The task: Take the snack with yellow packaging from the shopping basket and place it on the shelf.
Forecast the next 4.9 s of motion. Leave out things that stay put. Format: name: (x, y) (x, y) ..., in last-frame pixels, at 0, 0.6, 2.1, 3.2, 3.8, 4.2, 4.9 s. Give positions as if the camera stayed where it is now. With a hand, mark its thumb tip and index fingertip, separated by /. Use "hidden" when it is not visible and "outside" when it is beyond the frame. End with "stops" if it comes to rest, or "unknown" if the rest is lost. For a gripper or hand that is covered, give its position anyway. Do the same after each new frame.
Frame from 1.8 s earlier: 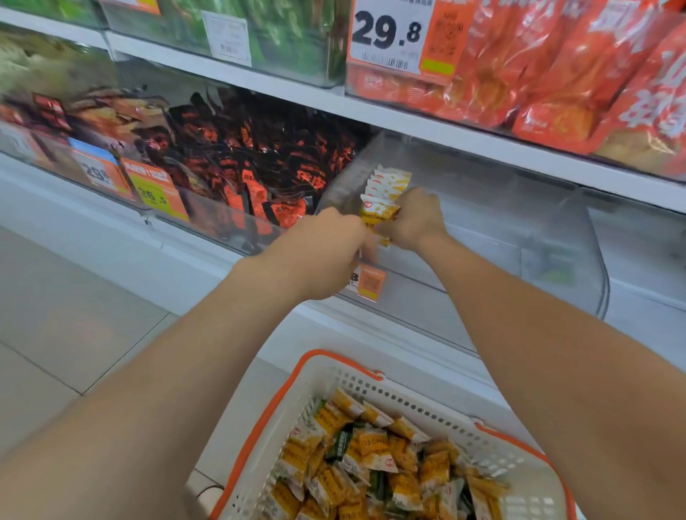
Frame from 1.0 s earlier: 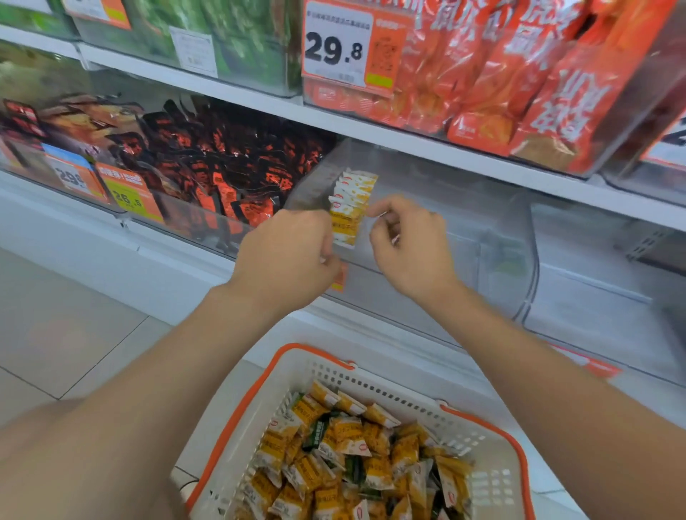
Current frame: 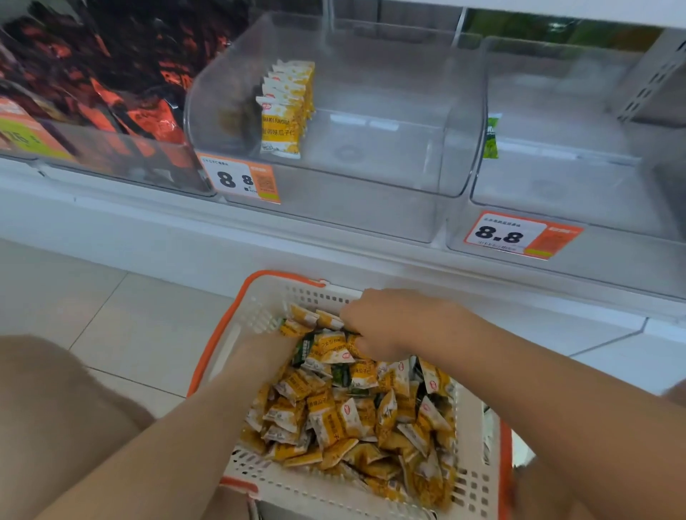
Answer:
yellow and white snack packet: hidden (315, 315) (274, 121) (270, 131) stops
left hand: (286, 353)/(285, 348) (314, 295)/(314, 296) (236, 163)/(268, 150) (289, 251)/(278, 241) (290, 338)/(309, 303) (288, 319)/(298, 310) (307, 229)/(322, 236)
right hand: (365, 329)/(365, 331) (354, 298)/(368, 301) (268, 148)/(285, 135) (309, 233)/(307, 231) (368, 322)/(364, 315) (363, 313)/(358, 316) (322, 277)/(305, 243)

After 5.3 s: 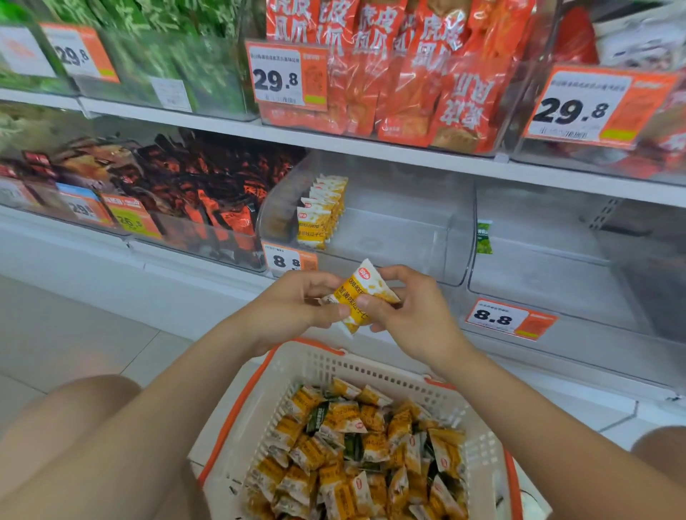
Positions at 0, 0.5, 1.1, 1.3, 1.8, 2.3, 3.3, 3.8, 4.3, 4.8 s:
yellow and white snack packet: (362, 295) (359, 229) (311, 219) (308, 218) (304, 221) (308, 230) stops
yellow and white snack packet: hidden hidden hidden hidden hidden hidden hidden (369, 367) (372, 315) (361, 303)
left hand: (348, 309)/(357, 293) (295, 268)/(310, 236) (279, 253)/(309, 238) (284, 254)/(306, 244) (290, 258)/(301, 245) (335, 342)/(328, 333) (333, 411)/(343, 420) (362, 352)/(358, 358) (346, 287)/(352, 292) (343, 278)/(347, 288)
right hand: (358, 299)/(371, 277) (363, 242)/(367, 221) (306, 233)/(323, 224) (306, 231)/(324, 212) (312, 235)/(312, 232) (356, 306)/(346, 301) (397, 375)/(395, 374) (384, 369)/(385, 359) (371, 323)/(373, 308) (364, 305)/(362, 298)

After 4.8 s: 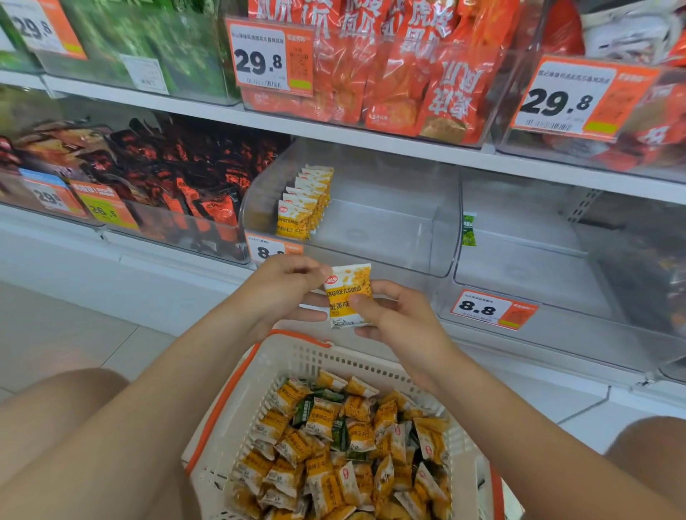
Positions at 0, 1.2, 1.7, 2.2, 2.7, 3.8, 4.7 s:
yellow and white snack packet: (348, 295) (286, 212) (291, 223) (291, 223) (291, 223) (291, 223) hidden
yellow and white snack packet: hidden hidden hidden (325, 486) hidden (369, 331) (291, 224)
left hand: (330, 270)/(334, 280) (269, 241)/(286, 241) (274, 240)/(277, 219) (331, 389)/(319, 388) (330, 481)/(348, 463) (359, 348)/(357, 313) (260, 247)/(270, 233)
right hand: (351, 297)/(349, 290) (294, 222)/(301, 219) (318, 212)/(312, 209) (365, 356)/(363, 350) (386, 416)/(375, 412) (368, 324)/(375, 313) (275, 232)/(289, 221)

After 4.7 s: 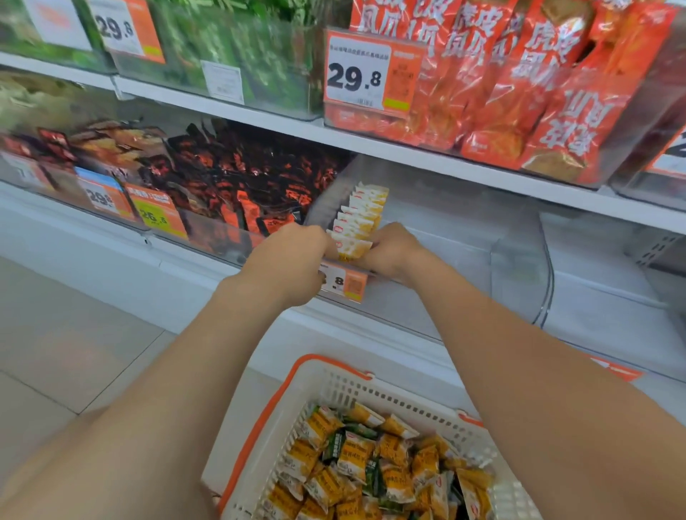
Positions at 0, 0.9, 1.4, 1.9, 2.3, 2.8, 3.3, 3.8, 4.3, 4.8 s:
yellow and white snack packet: hidden hidden hidden hidden (384, 514) (413, 392) (413, 259) (332, 247) (336, 247) (341, 255)
left hand: (320, 272)/(331, 257) (318, 278)/(311, 270) (384, 495)/(370, 485) outside (371, 467)/(386, 474) (410, 359)/(411, 367) (321, 275)/(324, 252) (303, 267)/(307, 260) (303, 260)/(303, 242) (362, 358)/(349, 353)
right hand: (333, 256)/(344, 243) (380, 245)/(376, 239) (442, 455)/(444, 466) (437, 470)/(427, 478) (452, 450)/(442, 456) (412, 406)/(417, 400) (410, 267)/(421, 250) (334, 262)/(342, 251) (325, 254)/(335, 249) (407, 376)/(404, 373)

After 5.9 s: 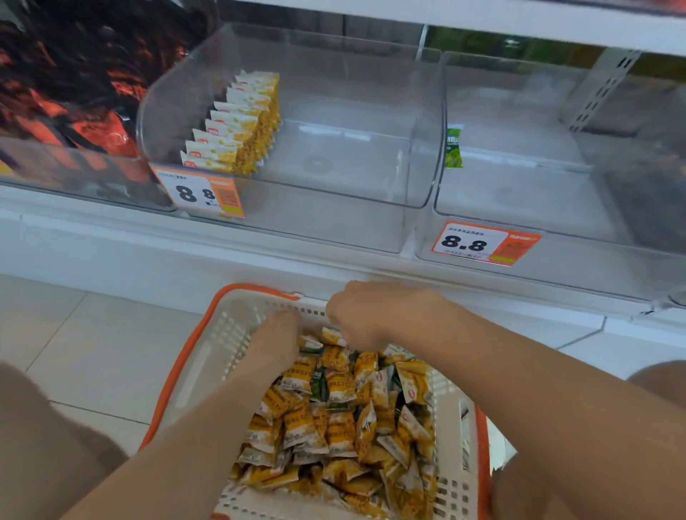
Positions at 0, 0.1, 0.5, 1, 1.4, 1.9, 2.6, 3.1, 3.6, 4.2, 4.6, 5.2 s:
yellow and white snack packet: hidden hidden (335, 307) (336, 219) (299, 196) (280, 149) (218, 163) (226, 172) (215, 171) (221, 162) (188, 168) (188, 168)
left hand: (287, 334)/(296, 331) (291, 332)/(297, 332) (307, 271)/(310, 280) (307, 207)/(331, 206) (274, 218)/(277, 206) (152, 149)/(193, 147) (174, 146)/(180, 150) (165, 155)/(207, 153) (133, 122)/(161, 111) (170, 153)/(190, 149) (232, 231)/(211, 235) (318, 331)/(316, 343)
right hand: (356, 319)/(355, 325) (359, 316)/(355, 323) (347, 367)/(330, 292) (329, 210)/(345, 218) (296, 206)/(310, 190) (279, 158)/(282, 130) (231, 171)/(231, 167) (229, 162)/(216, 160) (212, 186)/(211, 171) (226, 136)/(204, 124) (278, 159)/(272, 172) (380, 355)/(364, 346)

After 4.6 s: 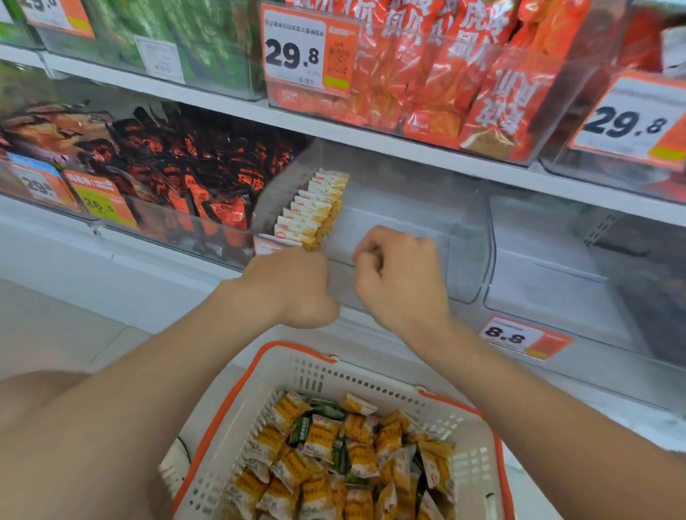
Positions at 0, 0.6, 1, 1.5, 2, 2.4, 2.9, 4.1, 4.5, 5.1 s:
yellow and white snack packet: hidden hidden hidden (353, 350) (380, 297) (375, 267) (360, 204) stops
left hand: (321, 302)/(305, 302) (366, 398)/(365, 409) (355, 378)/(354, 382) (357, 325)/(349, 349) (377, 274)/(369, 286) (374, 241)/(359, 260) (323, 238)/(307, 253) (349, 314)/(329, 317) (338, 417)/(324, 430) (330, 393)/(326, 409)
right hand: (373, 255)/(362, 261) (411, 431)/(394, 419) (407, 426)/(411, 435) (376, 358)/(383, 355) (374, 300)/(377, 287) (376, 271)/(375, 268) (360, 208)/(370, 210) (382, 278)/(370, 279) (394, 456)/(381, 448) (368, 413)/(373, 419)

